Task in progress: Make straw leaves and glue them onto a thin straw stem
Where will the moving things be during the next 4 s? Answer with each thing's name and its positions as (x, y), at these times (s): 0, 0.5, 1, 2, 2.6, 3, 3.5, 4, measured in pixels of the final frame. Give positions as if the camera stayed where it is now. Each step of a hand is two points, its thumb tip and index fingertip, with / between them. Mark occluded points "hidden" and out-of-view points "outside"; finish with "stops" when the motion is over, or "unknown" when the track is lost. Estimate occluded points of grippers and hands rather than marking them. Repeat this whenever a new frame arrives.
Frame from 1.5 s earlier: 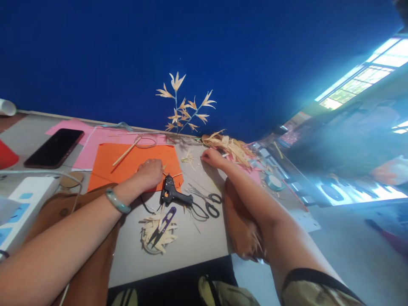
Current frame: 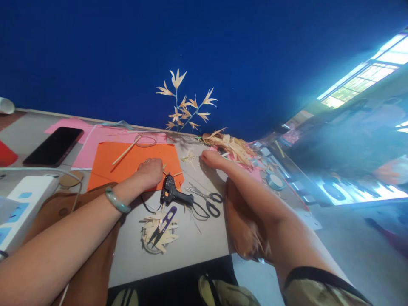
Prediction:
short pale straw strips: hidden hidden hidden hidden hidden (193, 156) (198, 141) (196, 139)
right hand: (203, 158)/(203, 160) (203, 176)/(201, 179) (207, 173)/(202, 170) (197, 156)/(196, 154) (198, 158)/(197, 151) (191, 157)/(195, 157) (198, 150)/(200, 150) (194, 145)/(200, 146)

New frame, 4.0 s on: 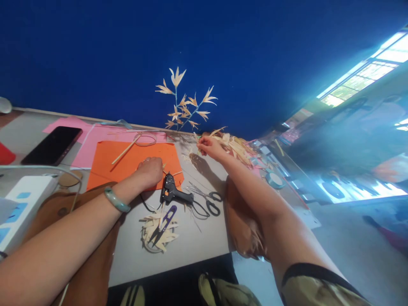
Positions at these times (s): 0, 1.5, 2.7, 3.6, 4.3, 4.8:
short pale straw strips: (196, 138) (184, 149) (159, 150) (160, 150) (155, 142) (155, 144)
left hand: (161, 168)/(161, 169) (168, 156)/(167, 160) (161, 150)/(158, 151) (162, 149)/(159, 150) (155, 142)/(153, 144) (156, 145)/(155, 147)
right hand: (194, 144)/(199, 145) (186, 155)/(187, 158) (210, 163)/(207, 159) (183, 158)/(184, 159) (204, 151)/(204, 151) (193, 161)/(195, 154)

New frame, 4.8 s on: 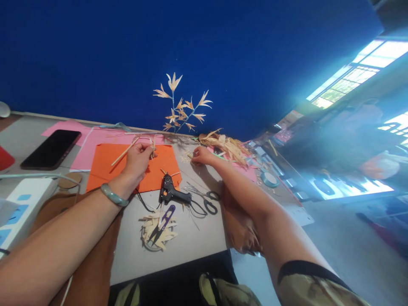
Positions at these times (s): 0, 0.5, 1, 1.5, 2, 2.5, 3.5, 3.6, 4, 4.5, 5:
small bunch of straw scraps: (187, 157) (188, 157) (187, 159) (187, 159) (182, 156) (185, 156) (325, 221) (332, 240) hidden hidden hidden
right hand: (191, 162)/(192, 155) (191, 155)/(185, 150) (187, 165)/(184, 153) (186, 156)/(185, 157) (180, 162)/(179, 155) (185, 156)/(185, 157) (323, 214)/(325, 221) (325, 234)/(331, 240) (306, 208)/(316, 218) (198, 165)/(197, 165) (196, 159)/(196, 162)

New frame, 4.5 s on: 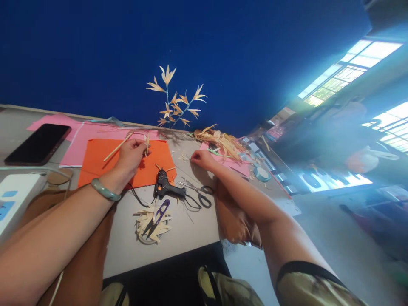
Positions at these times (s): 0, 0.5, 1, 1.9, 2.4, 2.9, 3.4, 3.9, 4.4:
right hand: (193, 160)/(192, 160) (191, 154)/(191, 157) (191, 152)/(190, 149) (190, 156)/(190, 159) (186, 168)/(188, 166) (186, 156)/(186, 159) (187, 155)/(189, 154) (186, 154)/(185, 155) (188, 151)/(189, 151)

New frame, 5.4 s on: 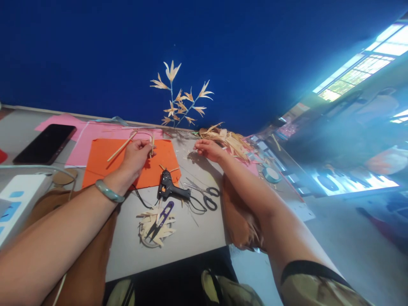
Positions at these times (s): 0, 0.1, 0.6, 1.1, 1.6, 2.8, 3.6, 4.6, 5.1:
right hand: (196, 146)/(197, 145) (196, 147)/(197, 146) (197, 146)/(199, 143) (192, 164)/(189, 163) (185, 168)/(183, 152) (196, 185)/(192, 162) (181, 157)/(184, 143) unknown

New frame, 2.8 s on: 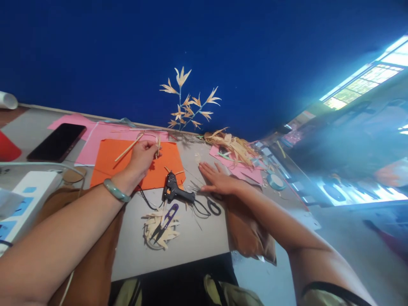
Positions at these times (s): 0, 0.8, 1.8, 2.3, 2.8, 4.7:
right hand: (200, 188)/(196, 165) (186, 159)/(188, 146) unknown

